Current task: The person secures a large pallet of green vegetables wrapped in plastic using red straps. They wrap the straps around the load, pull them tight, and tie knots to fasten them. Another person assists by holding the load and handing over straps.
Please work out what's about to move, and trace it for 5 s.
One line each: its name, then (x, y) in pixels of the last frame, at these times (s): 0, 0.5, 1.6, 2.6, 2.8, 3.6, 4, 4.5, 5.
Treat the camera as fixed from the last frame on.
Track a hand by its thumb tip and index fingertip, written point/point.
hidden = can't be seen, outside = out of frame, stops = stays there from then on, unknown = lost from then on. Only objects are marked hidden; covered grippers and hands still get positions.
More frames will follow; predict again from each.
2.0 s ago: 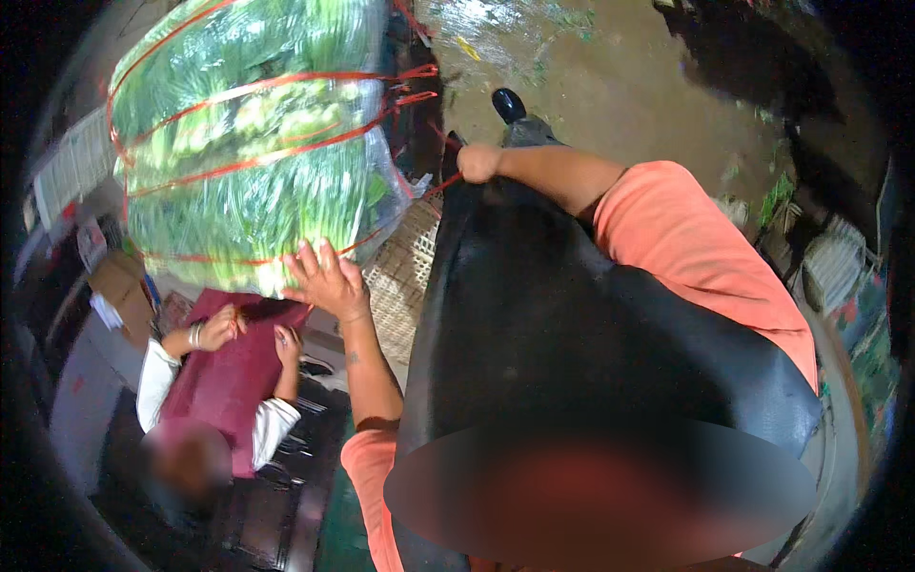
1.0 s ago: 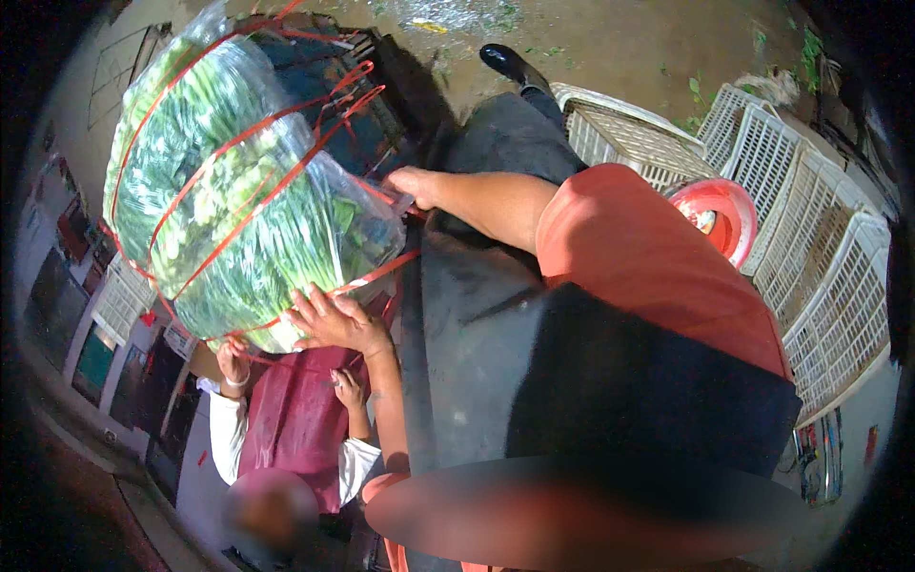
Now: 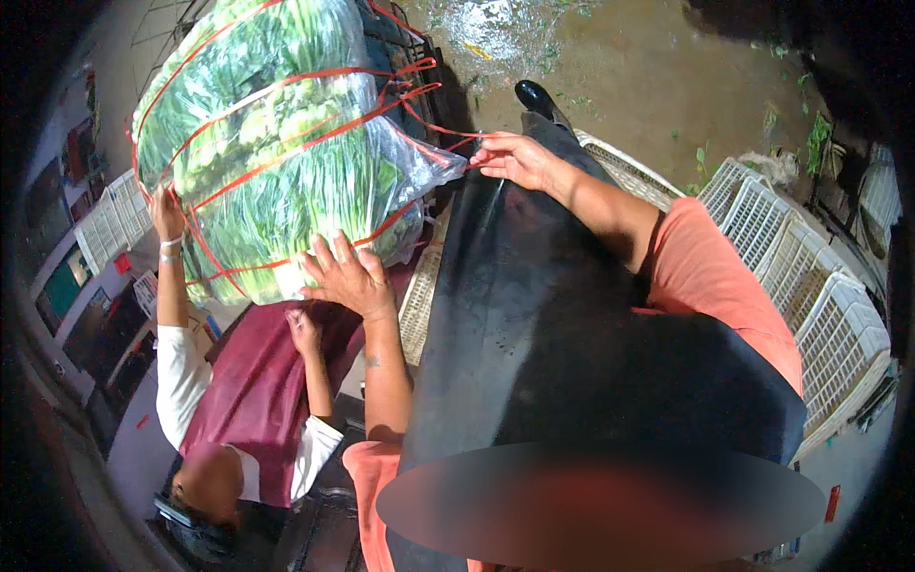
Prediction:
red plastic strap: (393, 220) (396, 205) (302, 233) (289, 227) (271, 224) (304, 197) (319, 187) (300, 218) (299, 221)
left hand: (361, 249)/(337, 229) (368, 240)/(346, 224) (375, 218)/(341, 211) (315, 244)/(289, 243) (297, 250)/(272, 251) (211, 289)/(219, 296) (195, 255)/(199, 251) (210, 261)/(206, 262) (210, 255)/(203, 260)
right hand: (487, 140)/(483, 144) (463, 147)/(480, 140) (451, 170)/(458, 162) (420, 168)/(429, 148) (434, 158)/(440, 149) (419, 177)/(434, 160) (443, 172)/(458, 159) (380, 209)/(397, 191) (394, 198)/(411, 180)

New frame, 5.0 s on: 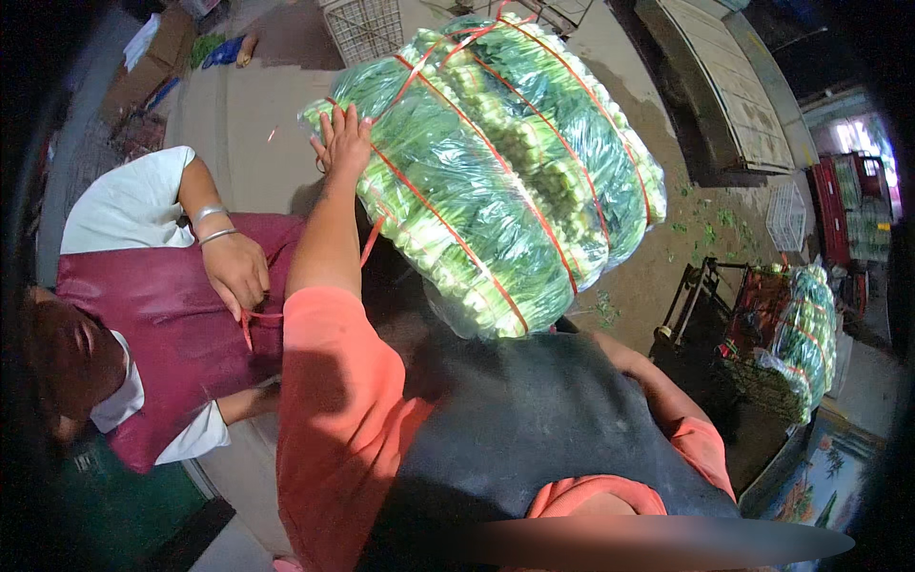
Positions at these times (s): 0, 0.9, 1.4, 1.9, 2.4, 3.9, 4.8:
red plastic strap: (465, 250) (591, 378) (616, 378) (646, 392) (555, 373) (481, 333) (513, 335)
left hand: (367, 121)/(349, 105) (536, 310)/(538, 269) (515, 317)/(521, 282) (534, 387)/(537, 371) (491, 352)/(481, 334) (476, 360)/(472, 353) (499, 382)/(506, 354)
right hand: (571, 355)/(567, 350) (560, 377)/(557, 373) (567, 400)/(563, 395) (587, 394)/(585, 400) (562, 413)/(560, 426) (502, 343)/(505, 330) (515, 341)/(516, 341)

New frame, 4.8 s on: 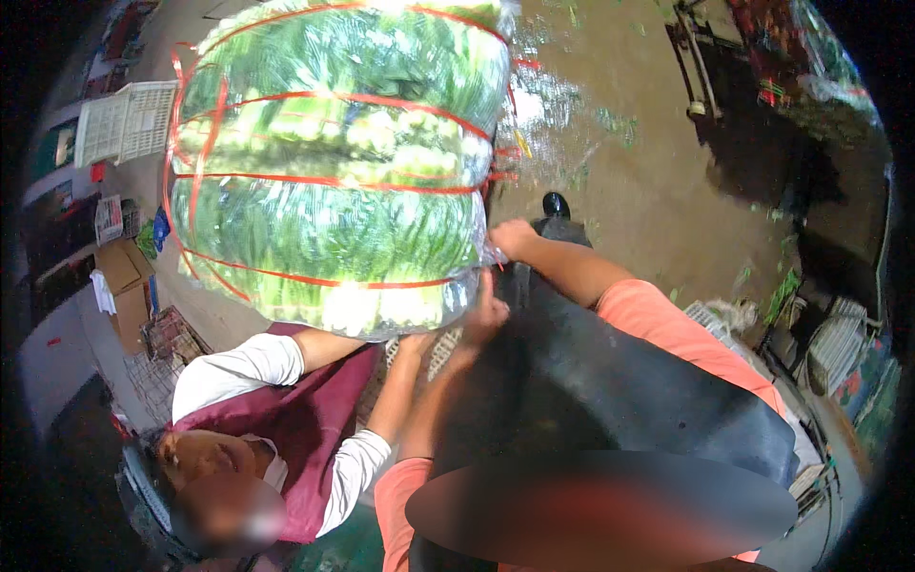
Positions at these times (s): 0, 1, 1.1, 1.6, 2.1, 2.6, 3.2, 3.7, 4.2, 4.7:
red plastic strap: (407, 285) (284, 295) stops
red plastic strap: hidden (186, 130) (183, 122) (162, 76) (174, 106) (220, 11) (133, 62) (119, 134) (124, 134) (127, 128)
left hand: (503, 301)/(488, 269) (210, 127)/(188, 123) (206, 127)/(185, 124) outside (181, 121)/(176, 128) outside (169, 181)/(167, 194) (227, 323)/(226, 325) (242, 317)/(240, 325) (249, 319)/(247, 318)
right hand: (496, 245)/(500, 242) (660, 55)/(663, 58) (660, 50)/(664, 54) outside outside outside unknown

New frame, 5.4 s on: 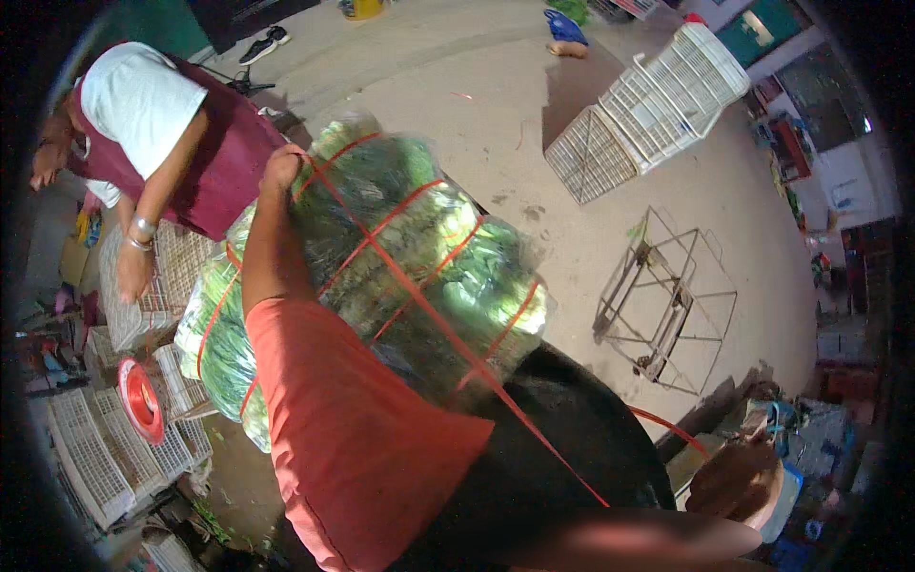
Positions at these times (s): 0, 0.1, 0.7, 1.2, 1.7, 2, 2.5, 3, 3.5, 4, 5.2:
red plastic strap: (443, 329) (451, 332) (488, 320) (490, 344) (451, 338) (422, 353) (390, 360) (406, 337) (407, 339) (429, 349) (440, 349)
left hand: (295, 159)/(303, 156) (292, 161)/(300, 159) (301, 160)/(290, 151) (478, 270)/(487, 247) (497, 319)/(492, 284) unknown
right hand: (718, 513)/(700, 519) (697, 520)/(677, 523) (635, 447)/(628, 446) (575, 407)/(569, 411) (500, 361)/(495, 357) (500, 381)/(498, 379) (449, 357)/(451, 347) (442, 348)/(439, 341) (441, 345)/(439, 348) (474, 335)/(471, 336) (501, 385)/(497, 384)

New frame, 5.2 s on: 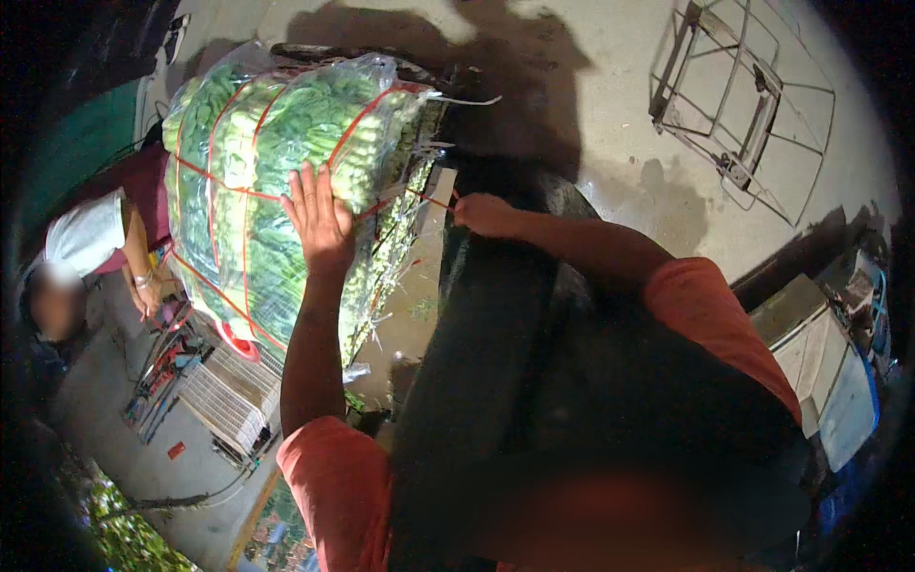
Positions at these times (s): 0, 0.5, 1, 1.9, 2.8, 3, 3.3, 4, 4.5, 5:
red plastic strap: (369, 212) (367, 209) (374, 189) (385, 200) (385, 190) (385, 193) (382, 187) (407, 195) (358, 110) (336, 107)
left hand: (335, 201)/(324, 165) (414, 222)/(390, 208) (395, 199)/(398, 191) (419, 203)/(407, 190) (419, 212)/(405, 185) (420, 214)/(405, 188) (428, 207)/(408, 185) (433, 213)/(417, 190) (446, 221)/(441, 207) (298, 343)/(274, 340)
right hand: (462, 225)/(464, 223) (447, 223)/(469, 227) (460, 224)/(465, 225) (505, 234)/(509, 238) (501, 232)/(500, 226) (441, 218)/(446, 215) (411, 200)/(410, 201) (413, 195)/(414, 189) (458, 177)/(448, 165) (465, 221)/(473, 211)

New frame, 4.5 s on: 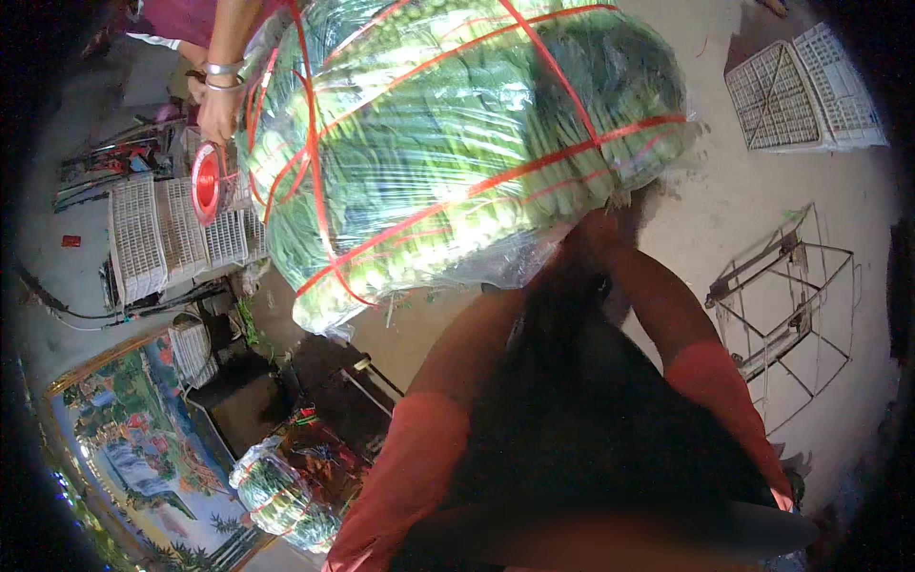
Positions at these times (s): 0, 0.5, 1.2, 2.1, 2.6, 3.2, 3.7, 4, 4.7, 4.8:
red plastic strap: (572, 93) (569, 71) (595, 193) stops
red plastic strap: (315, 157) (315, 157) (441, 204) (406, 205) (392, 221) (389, 200) (377, 204) stops
left hand: (574, 254)/(575, 238) (353, 242)/(331, 207) (501, 383)/(517, 379) (512, 315)/(522, 318) (494, 329)/(503, 331) (467, 305)/(476, 309) (466, 300)/(476, 305) (467, 299)/(475, 302) (465, 290)/(474, 286) (464, 287)/(474, 283)
right hand: (584, 223)/(583, 207) (580, 268)/(587, 264) (487, 322)/(473, 321) (480, 296)/(479, 281) (545, 276)/(542, 279) (510, 253)/(508, 246) (503, 239)/(500, 235) (490, 229)/(492, 224) (499, 223)/(503, 222) (509, 229)/(511, 227)

